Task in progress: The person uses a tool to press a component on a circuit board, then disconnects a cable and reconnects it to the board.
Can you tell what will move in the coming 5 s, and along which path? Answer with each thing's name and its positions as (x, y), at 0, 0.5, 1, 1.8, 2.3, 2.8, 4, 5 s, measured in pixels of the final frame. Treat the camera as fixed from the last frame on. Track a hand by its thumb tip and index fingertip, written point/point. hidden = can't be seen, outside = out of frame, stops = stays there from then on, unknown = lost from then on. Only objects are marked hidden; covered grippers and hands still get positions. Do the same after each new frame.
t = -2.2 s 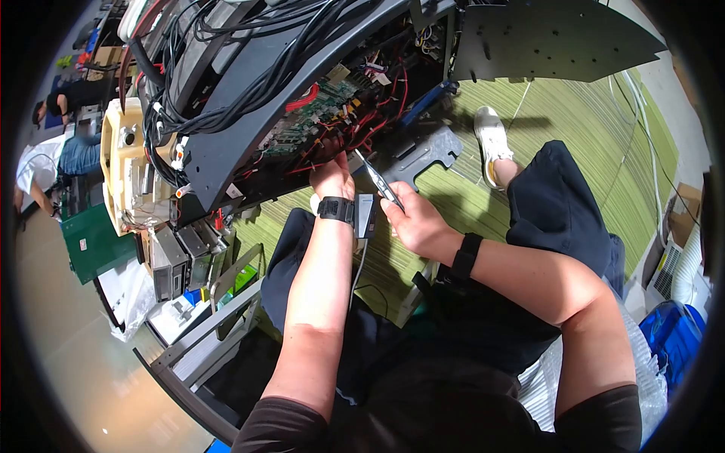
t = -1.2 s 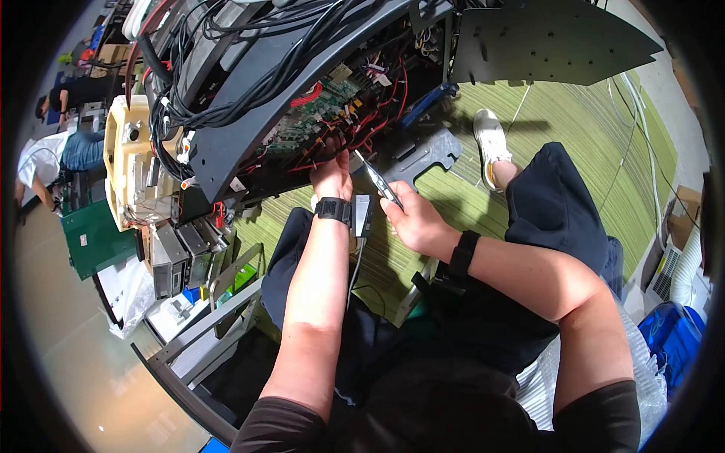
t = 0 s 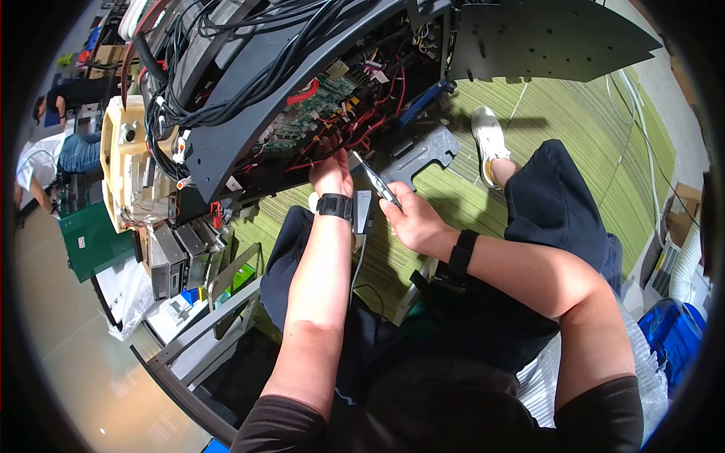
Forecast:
black and silver electric screwdriver: (379, 185) (377, 189) (352, 188) (337, 186) (346, 177) (357, 167) (352, 172) (335, 170)
left hand: (323, 139)/(323, 138) (331, 147)/(328, 144) (327, 175)/(328, 172) (315, 153)/(319, 153) (328, 143)/(329, 143) (334, 134)/(340, 135) (343, 136)/(360, 139) (312, 146)/(328, 134)
right hand: (383, 202)/(383, 197) (381, 206)/(380, 199) (353, 204)/(353, 207) (337, 197)/(335, 201) unknown

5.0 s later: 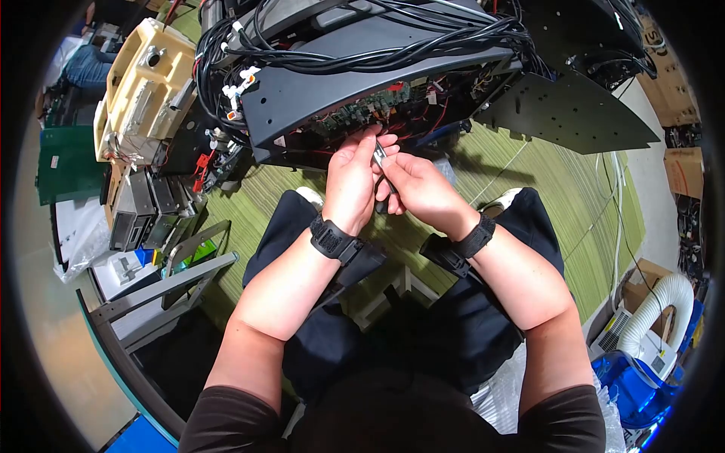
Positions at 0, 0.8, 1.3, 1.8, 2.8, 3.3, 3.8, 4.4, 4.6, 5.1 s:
black and silver electric screwdriver: (382, 162) (392, 166) (391, 162) (400, 156) (415, 142) (411, 139) (409, 141) (409, 137) (409, 138) (415, 143)
left hand: (366, 134)/(379, 129) (374, 139)/(387, 138) (380, 132)/(395, 138) (390, 128)/(403, 131) (400, 118)/(415, 116) (396, 118)/(412, 118) (392, 117)/(411, 120) (394, 115)/(412, 118) (394, 114)/(412, 116) (396, 114)/(417, 121)
right hand: (385, 160)/(375, 178) (397, 166)/(390, 184) (397, 168)/(388, 176) (404, 164)/(396, 159) (419, 143)/(409, 162) (415, 141)/(403, 159) (413, 147)/(400, 159) (414, 148)/(403, 159) (415, 150)/(402, 158) (419, 158)/(404, 157)

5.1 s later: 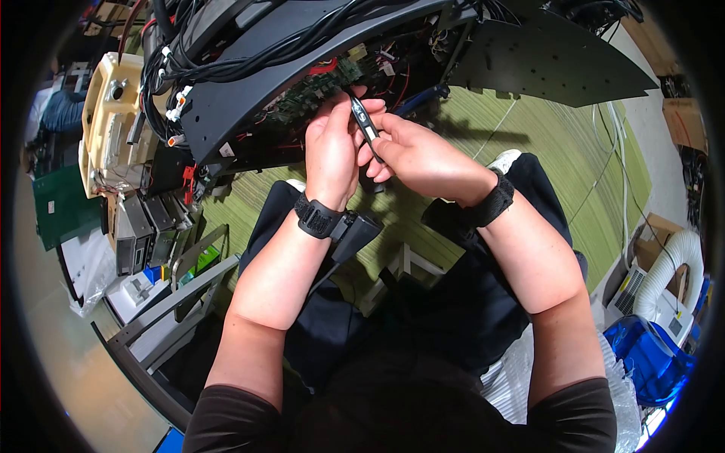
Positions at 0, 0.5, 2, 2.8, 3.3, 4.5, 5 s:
black and silver electric screwdriver: (366, 123) (380, 117) (388, 118) stops
left hand: (340, 96)/(367, 98) (351, 90)/(373, 88) (368, 91)/(387, 90) (368, 89)/(385, 89) (367, 88)/(385, 88) (367, 97)/(385, 98) (367, 95)/(386, 97)
right hand: (372, 139)/(358, 140) (377, 131)/(373, 131) (388, 132)/(383, 132) (385, 129)/(382, 130) stops

